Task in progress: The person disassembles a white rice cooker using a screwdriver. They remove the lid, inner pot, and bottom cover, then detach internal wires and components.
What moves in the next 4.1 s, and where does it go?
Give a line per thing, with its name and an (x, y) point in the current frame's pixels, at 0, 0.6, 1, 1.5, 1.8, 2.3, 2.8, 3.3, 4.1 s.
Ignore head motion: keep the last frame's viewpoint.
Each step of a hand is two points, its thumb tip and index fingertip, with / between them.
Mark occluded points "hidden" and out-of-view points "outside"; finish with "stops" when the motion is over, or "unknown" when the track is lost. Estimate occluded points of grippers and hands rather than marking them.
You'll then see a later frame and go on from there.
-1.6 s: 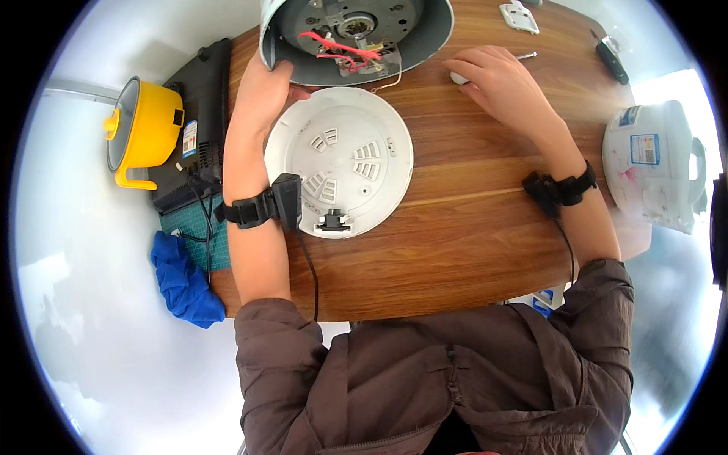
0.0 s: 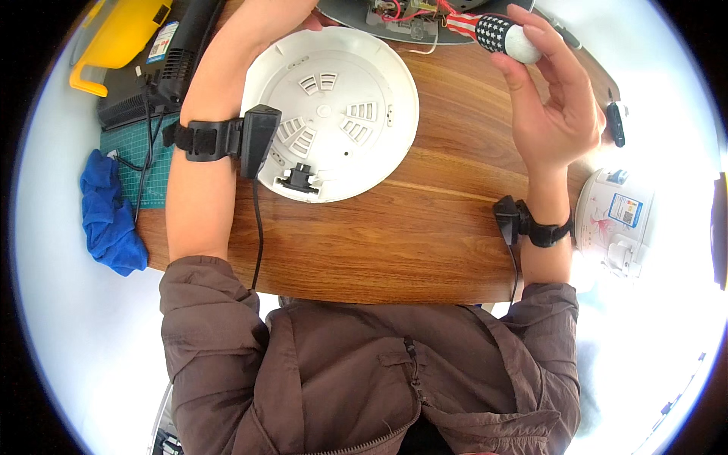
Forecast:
white rice cooker body with open bottom: (404, 17) (419, 19) (423, 20) (422, 20) (406, 16) (379, 19) (355, 24) (340, 14) (348, 16)
screwdriver with stars-and-stripes handle: (472, 27) (484, 27) (474, 30) (470, 26) (465, 9) hidden hidden hidden hidden
right hand: (500, 50)/(535, 20) (515, 51)/(545, 27) (507, 56)/(537, 30) (499, 48)/(530, 26) (472, 24)/outside (504, 36)/outside (498, 21)/(523, 8) (488, 9)/outside (512, 22)/(529, 15)

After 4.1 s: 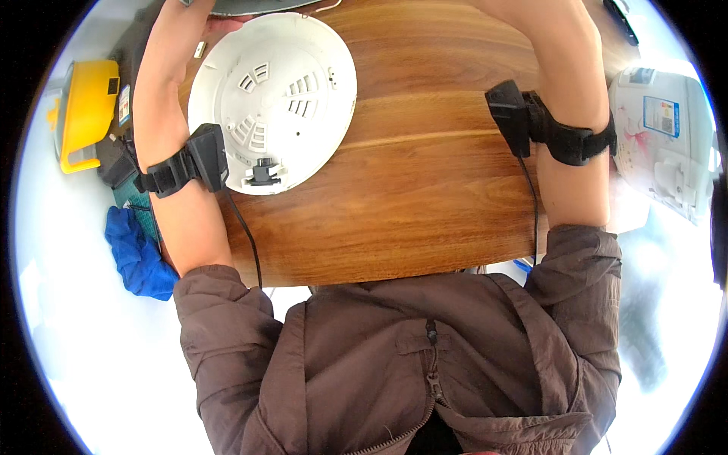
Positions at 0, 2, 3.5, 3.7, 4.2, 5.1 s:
white rice cooker body with open bottom: (264, 6) (296, 5) outside outside outside outside

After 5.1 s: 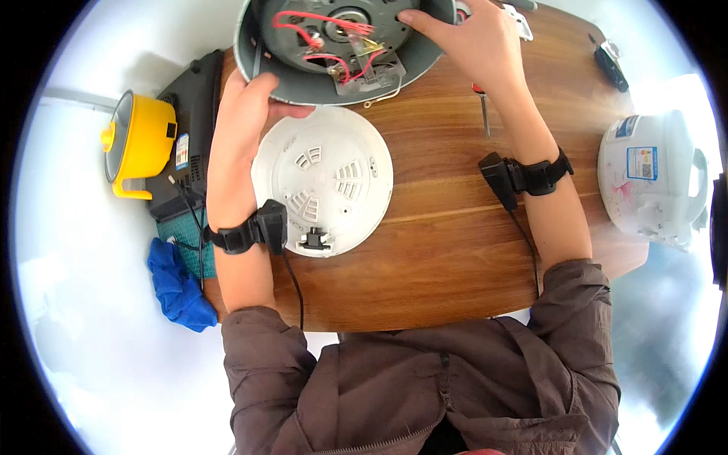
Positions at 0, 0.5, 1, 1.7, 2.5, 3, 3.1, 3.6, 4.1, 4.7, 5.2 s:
white rice cooker body with open bottom: (345, 43) (341, 29) (342, 32) (352, 26) (380, 19) (364, 11) (361, 8) (356, 9) (344, 7) (333, 13) (358, 18)
screwdriver with stars-and-stripes handle: (477, 77) (485, 89) (489, 91) (487, 86) (499, 81) (487, 83) (485, 78) (484, 74) (486, 71) (495, 75) (511, 72)
left hand: (278, 75)/(294, 56) (286, 85)/(304, 70) (289, 87)/(302, 74) (292, 77)/(303, 72) (312, 54)/(306, 44) (220, 40)/(291, 27) (207, 44)/(284, 22) (197, 48)/(283, 16) (186, 54)/(272, 24) (196, 46)/(262, 26) (275, 93)/(252, 9)
right hand: (408, 11)/outside (415, 7)/(434, 9) (421, 13)/(436, 10) (411, 7)/(432, 12) (454, 7)/(454, 23) (444, 12)/(445, 23) (441, 10)/(444, 20) (444, 7)/(444, 11) (437, 9)/(441, 7) (441, 13)/outside (489, 39)/(444, 7)

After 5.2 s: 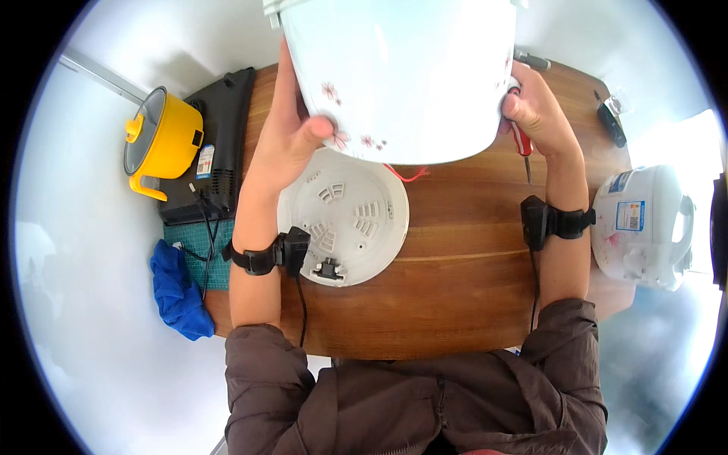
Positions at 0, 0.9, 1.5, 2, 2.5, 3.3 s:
white rice cooker body with open bottom: (400, 74) (394, 58) (396, 53) (395, 63) (394, 76) (386, 79)
screwdriver with stars-and-stripes handle: (522, 136) (525, 154) (535, 127) (530, 130) (516, 139) (525, 143)
left hand: (328, 135)/(301, 40) (355, 136)/(325, 72) (328, 89)/(296, 49) (284, 66)/(320, 92) (286, 69)/(320, 73) (291, 71)/(324, 68)
right hand: (510, 111)/(471, 67) (454, 132)/(464, 57) (501, 65)/(494, 37) (478, 83)/(475, 37) (476, 81)/(466, 42) (467, 83)/(476, 44)

